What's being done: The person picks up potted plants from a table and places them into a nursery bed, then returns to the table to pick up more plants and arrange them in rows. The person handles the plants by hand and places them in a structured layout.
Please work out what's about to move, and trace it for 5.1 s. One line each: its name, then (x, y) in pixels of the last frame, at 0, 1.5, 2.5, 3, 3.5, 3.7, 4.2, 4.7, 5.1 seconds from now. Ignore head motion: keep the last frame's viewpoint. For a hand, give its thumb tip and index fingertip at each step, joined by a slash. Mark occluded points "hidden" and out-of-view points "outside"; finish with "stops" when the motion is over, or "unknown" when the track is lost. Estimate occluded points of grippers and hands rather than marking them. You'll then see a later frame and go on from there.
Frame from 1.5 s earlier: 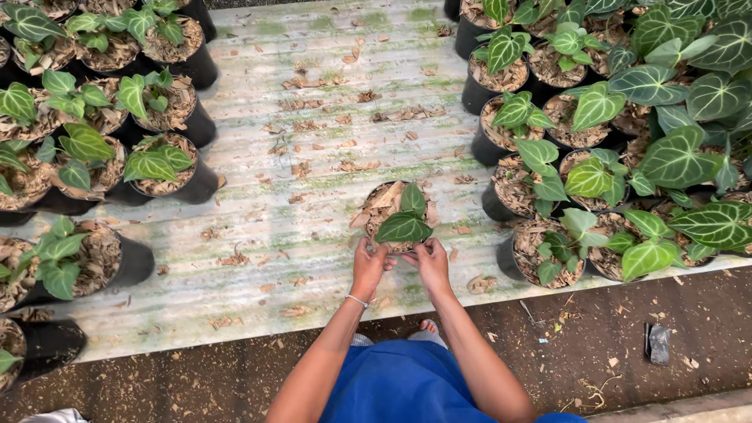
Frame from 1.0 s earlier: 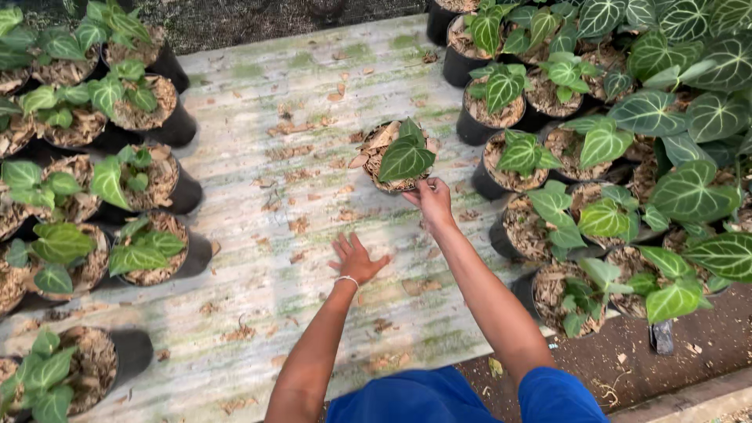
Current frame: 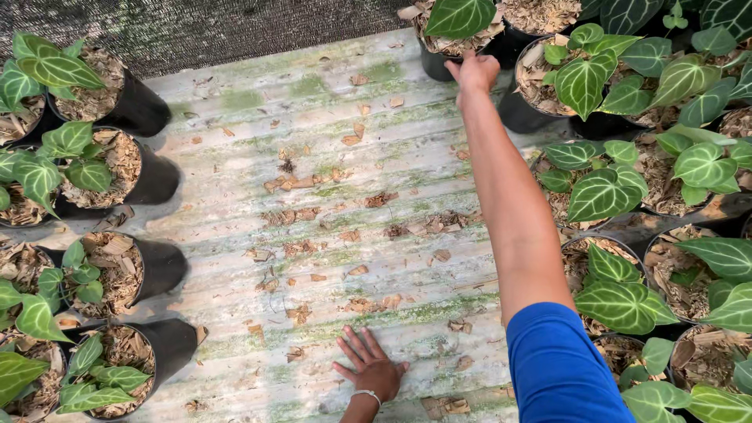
black pot with a large dark heart-shaped leaf: (458, 24) hidden (447, 45) (447, 45) (447, 45) (447, 45) (447, 45) hidden hidden
black pot with overlapping pointed green leaves: (113, 371) (113, 371) (439, 115) (470, 93) stops
black pot with one pale veined leaf and small dark leaves: (102, 274) (102, 274) (102, 274) (102, 274) (102, 274) (102, 274) (102, 274) (108, 275) (315, 224)
left hand: (409, 361)/(360, 330) (412, 344)/(375, 310) (410, 353)/(361, 319) (411, 353)/(361, 321) (413, 352)/(363, 319) (413, 349)/(365, 314) (276, 292)/(254, 293) (123, 275)/(131, 266) (313, 249)/(302, 235)
right hand: (468, 38)/(470, 49) (182, 330)/(192, 315) (457, 131)/(464, 130) (484, 107)/(490, 111) (472, 127)/(473, 131) (401, 244)/(415, 229) (409, 361)/(420, 329) (404, 359)/(424, 327) (435, 330)/(460, 310)

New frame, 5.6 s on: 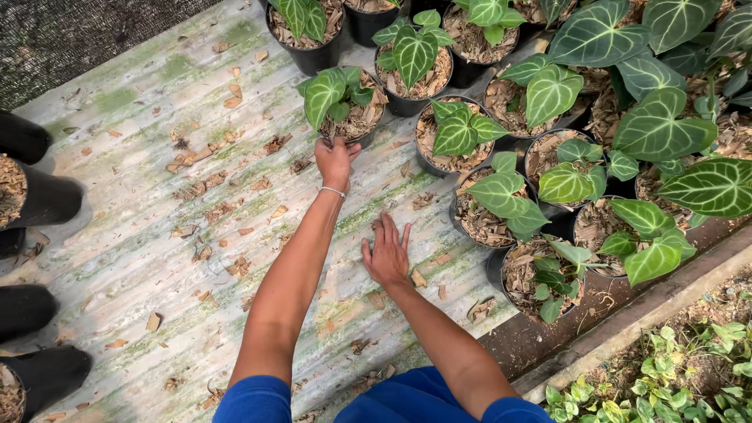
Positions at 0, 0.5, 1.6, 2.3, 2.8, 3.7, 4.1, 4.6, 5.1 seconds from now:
black pot with several blue-green leaves: outside outside outside outside (219, 331) (381, 181) (382, 167) stops
black pot with a cluster of round green leaves: outside outside outside outside outside (329, 318) (339, 307) (367, 286) (413, 251)
left hand: (340, 128)/(338, 131) (342, 129)/(337, 127) outside outside outside (337, 326)/(345, 316) (347, 318)/(355, 307) (367, 300)/(377, 296) (403, 268)/(410, 269)
right hand: (359, 236)/(375, 212) (360, 236)/(375, 213) (248, 309)/(257, 277) outside (265, 324)/(268, 313) (401, 182)/(406, 176) (405, 174)/(409, 170) (411, 182)/(406, 184) (456, 288)/(451, 278)

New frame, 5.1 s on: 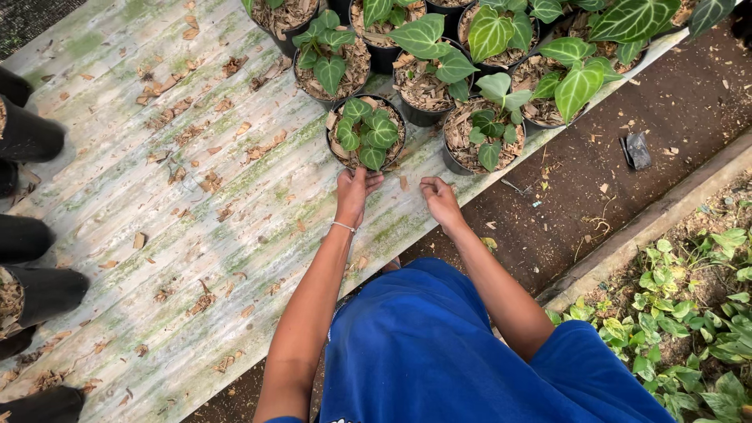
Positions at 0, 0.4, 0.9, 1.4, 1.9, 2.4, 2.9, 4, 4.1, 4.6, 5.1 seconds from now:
black pot with dark leaves and one yellow-green leaf: outside outside outside outside outside (16, 295) (314, 229) (424, 178) stops
black pot with small bright leaves and heaped mulch: outside outside outside outside outside outside (141, 328) (241, 297) (235, 292) (225, 277) (205, 261)
left hand: (363, 160)/(372, 165) (373, 154)/(385, 158) (369, 167)/(376, 174) (143, 382)/(153, 368) outside outside (165, 356)/(170, 352) (259, 327)/(263, 325) (254, 323)/(258, 322) (243, 304)/(245, 301) (232, 287)/(235, 283)
right hand: (420, 182)/(417, 175) (422, 184)/(418, 179) (391, 201)/(386, 196) (244, 267)/(243, 265) (16, 305)/(42, 299) (47, 283)/(65, 285) (348, 246)/(351, 247) (444, 196)/(442, 200) (448, 196)/(445, 201) (466, 205)/(445, 204) (312, 197)/(319, 185)

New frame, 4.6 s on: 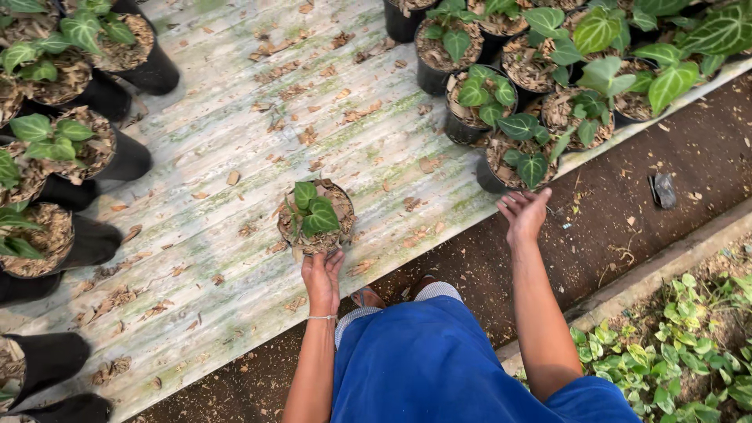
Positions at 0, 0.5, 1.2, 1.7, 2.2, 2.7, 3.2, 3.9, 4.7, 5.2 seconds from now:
black pot with small bright leaves and heaped mulch: (316, 217) (300, 199) (278, 21) outside outside outside stops
black pot with light green veined leaves and fine mulch: (120, 43) (120, 43) (120, 43) (120, 43) (120, 43) (120, 43) (120, 43) (140, 45) outside outside
left hand: (322, 249)/(323, 248) (315, 231)/(315, 230) (284, 59)/(285, 61) outside outside outside (265, 16)/(269, 25) (155, 73)/(151, 79) (319, 10)/(316, 18) outside/(324, 8)
right hand: (549, 186)/(524, 186) (403, 161)/(411, 151) (350, 89)/(361, 63) (357, 101)/(365, 76) stops

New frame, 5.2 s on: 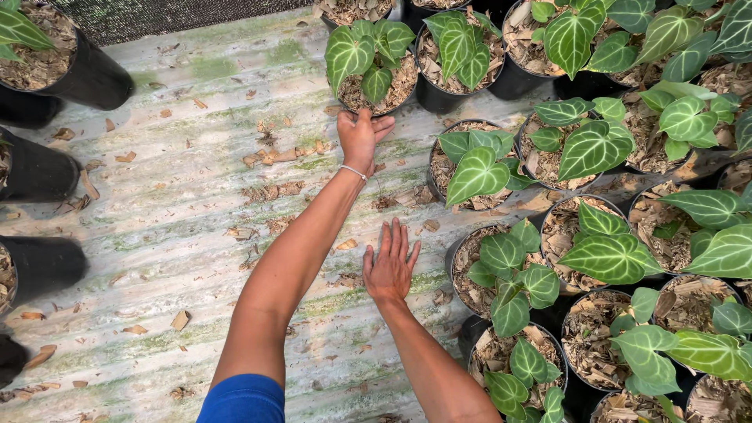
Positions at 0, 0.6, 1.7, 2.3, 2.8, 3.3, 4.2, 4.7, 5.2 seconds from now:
black pot with long striped green leaves: (36, 53) (36, 53) (151, 40) (262, 10) (265, 8) (271, 26) stops
black pot with broad green leaves and coarse mulch: outside outside outside outside outside outside (156, 113) (277, 91) (285, 91)
left hand: (367, 105)/(362, 112) (354, 112)/(356, 123) (162, 62)/(174, 68) (261, 37)/(272, 47) (267, 31)/(277, 43) (57, 160)/(88, 159) (183, 146)/(194, 145) (285, 121)/(289, 131) (290, 119)/(297, 129)

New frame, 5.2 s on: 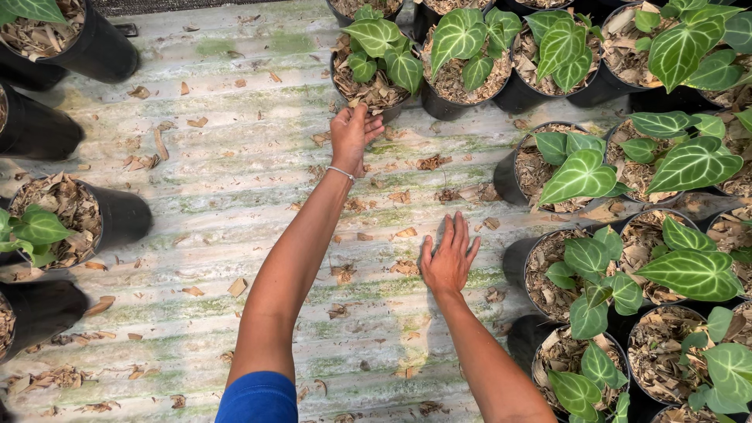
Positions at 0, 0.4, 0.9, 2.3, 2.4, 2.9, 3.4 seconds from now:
black pot with two upright green leaves: (54, 221) (54, 221) (65, 220) (458, 169) (459, 168) hidden hidden
left hand: (365, 100)/(368, 111) (235, 159)/(253, 159) (103, 230)/(120, 225) (429, 205)/(434, 214) (417, 229)/(418, 230) outside outside
right hand: (427, 234)/(450, 209) (428, 233)/(449, 211) (428, 231)/(450, 208) (422, 239)/(447, 217) (425, 237)/(443, 219) (420, 217)/(441, 208) outside

